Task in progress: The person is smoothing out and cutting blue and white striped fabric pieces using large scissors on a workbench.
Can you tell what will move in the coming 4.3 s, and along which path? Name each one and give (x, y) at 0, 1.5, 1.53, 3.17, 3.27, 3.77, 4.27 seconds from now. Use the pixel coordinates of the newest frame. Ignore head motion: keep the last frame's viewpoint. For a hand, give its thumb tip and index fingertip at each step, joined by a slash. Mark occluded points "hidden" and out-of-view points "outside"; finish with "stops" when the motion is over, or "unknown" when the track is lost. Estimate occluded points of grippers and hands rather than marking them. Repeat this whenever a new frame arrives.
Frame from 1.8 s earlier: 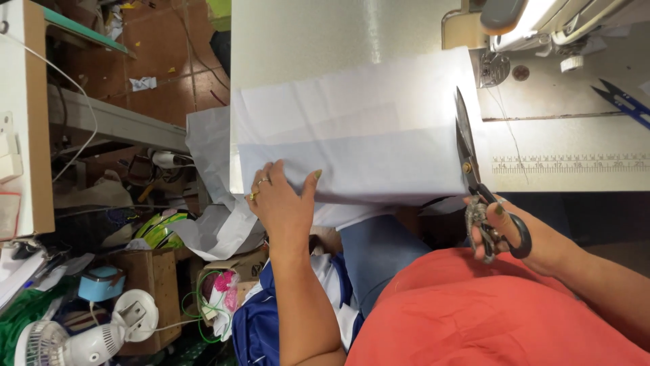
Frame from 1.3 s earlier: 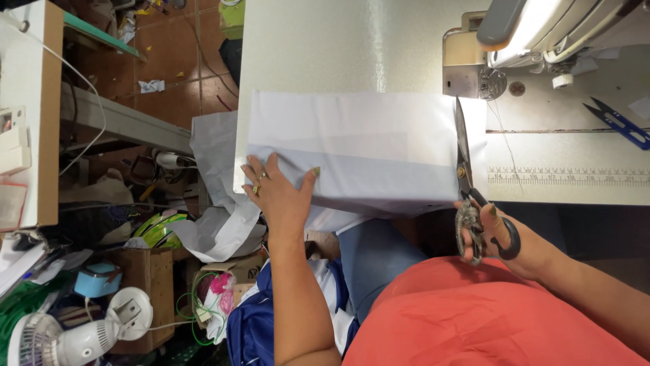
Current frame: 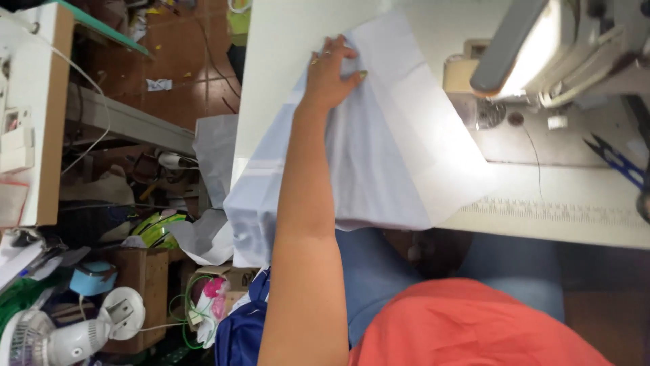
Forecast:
blue and white striped fabric: (357, 158) (317, 173) (305, 173) (337, 106) (354, 118) (348, 120) (337, 134)
left hand: (363, 75)/(356, 59) (214, 94)/(220, 94) (189, 101)/(198, 101) unknown
right hand: (591, 207)/(598, 200) (437, 157)/(429, 134) (437, 156)/(426, 129) (463, 147)/(465, 125) (470, 167)/(464, 137) (466, 180)/(454, 174) (462, 184)/(462, 185)

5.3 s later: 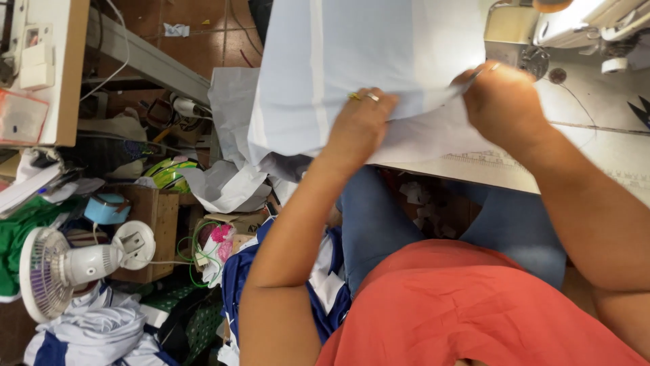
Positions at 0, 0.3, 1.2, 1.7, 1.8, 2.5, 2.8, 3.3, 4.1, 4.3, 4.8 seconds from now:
blue and white striped fabric: (361, 61) (350, 67) (351, 68) (345, 69) (349, 81) (385, 86) (394, 82) (393, 75) (391, 74) (387, 64) (391, 66)
left hand: (373, 115)/(394, 101) (204, 78)/(210, 64) (249, 131)/(254, 123) (263, 135)/(263, 134) (275, 154)/(272, 158) outside outside (329, 31)/outside outside outside outside

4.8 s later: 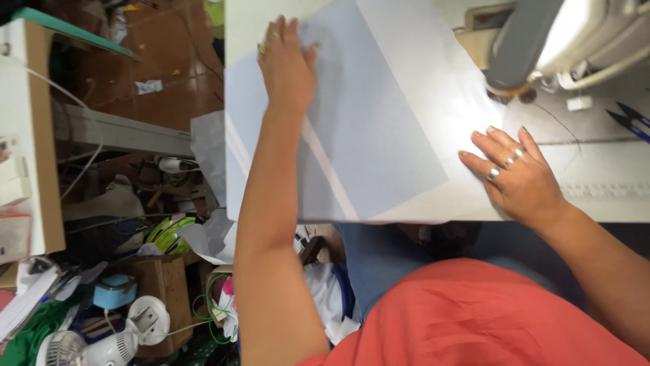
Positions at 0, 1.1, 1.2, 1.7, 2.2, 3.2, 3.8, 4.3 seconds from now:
blue and white striped fabric: (355, 122) (355, 136) (354, 136) (350, 131) (345, 144) (345, 147) (362, 137) (358, 127)
left hand: (312, 54)/(295, 27) (418, 177)/(414, 179) (419, 176)/(414, 175) (296, 217)/(297, 206) (276, 223)/(288, 221) (276, 235)/(290, 221) (361, 52)/(365, 25) (335, 10)/(335, 15)
right hand: (486, 164)/(466, 157) (464, 170)/(459, 149) (467, 157)/(460, 149) (466, 142)/(470, 146) (464, 157)/(460, 157) (453, 158)/(447, 143) (425, 176)/(424, 134) (424, 172)/(423, 130)

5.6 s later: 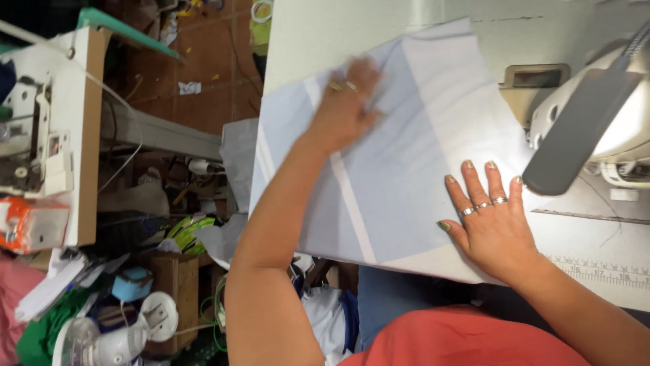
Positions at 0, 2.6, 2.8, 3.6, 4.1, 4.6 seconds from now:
blue and white striped fabric: (381, 168) (370, 176) (372, 180) (372, 187) (377, 185) (371, 186)
large black-handled scissors: hidden (579, 361) (525, 330) (493, 307) (499, 307) (492, 307)
left hand: (375, 111)/(372, 72) (355, 160)/(318, 128) (360, 169)/(323, 136) (369, 182)/(330, 147) (370, 186)/(330, 152) (369, 195)/(330, 160)
right hand: (444, 224)/(451, 180) outside outside/(548, 338) outside/(518, 314) outside/(528, 331) outside/(520, 343)

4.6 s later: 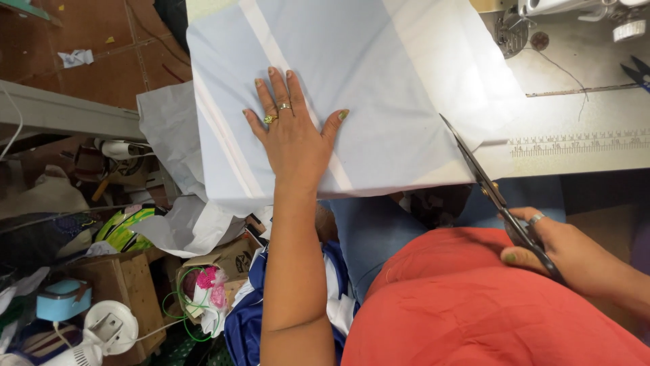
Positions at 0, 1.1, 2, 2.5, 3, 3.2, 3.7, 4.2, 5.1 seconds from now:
blue and white striped fabric: (340, 97) (338, 104) (329, 102) (329, 99) (327, 99) (326, 98) (326, 100) (322, 103) (323, 109)
large black-handled scissors: (490, 189) (475, 168) (457, 135) (449, 110) (438, 85) (437, 86) (424, 59) (419, 38) (473, 52)
left hand: (340, 109)/(286, 73) (356, 131)/(303, 93) (359, 136)/(305, 96) (360, 136)/(306, 96) (362, 137)/(307, 96) (363, 137)/(308, 96) (363, 137)/(308, 95) (362, 137)/(307, 96) (308, 88)/(273, 58)
right hand: (502, 252)/(504, 228) (490, 224)/(488, 204) (473, 172)/(491, 210) (465, 144)/(458, 156) (455, 117)/(448, 131) (454, 117)/(465, 156) (447, 81)/(442, 119) (441, 55)/(432, 83) (470, 108)/(512, 78)

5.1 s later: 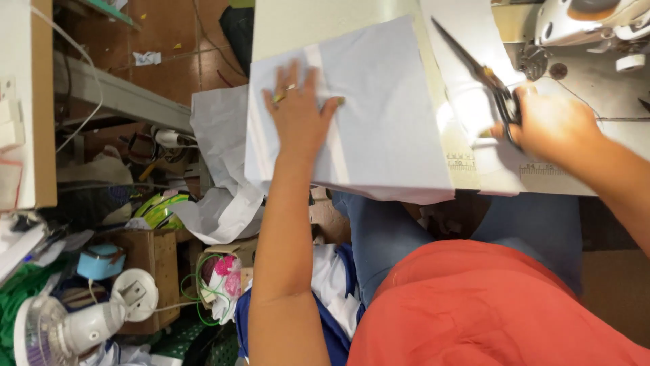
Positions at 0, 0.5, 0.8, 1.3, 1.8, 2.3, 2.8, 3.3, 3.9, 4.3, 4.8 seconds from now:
blue and white striped fabric: (350, 117) (373, 85) (378, 78) (382, 76) (390, 78) (395, 83) (393, 85) (392, 77) (396, 101) (392, 101) (392, 108)
large black-handled scissors: (490, 79) (637, 159) outside outside outside outside outside outside outside outside hidden
white fabric offcut strip: (479, 112) (519, 240) hidden hidden hidden hidden hidden hidden hidden hidden hidden
left hand: (340, 97)/(314, 70) (369, 28)/outside (375, 19)/outside (380, 14)/outside (396, 10)/outside (406, 12)/outside (408, 22)/outside (407, 15)/outside (479, 159)/(470, 166) (469, 147)/(467, 148) (442, 156)/(457, 144)
right hand: (484, 129)/(527, 106) (620, 220)/(633, 187) (627, 123)/outside (535, 71)/(548, 57) (530, 85)/(522, 80) (540, 61)/(552, 49) (540, 99)/(542, 105) (569, 75)/(565, 58) (523, 161)/(513, 145) (522, 158)/(511, 144) (540, 135)/(528, 130)

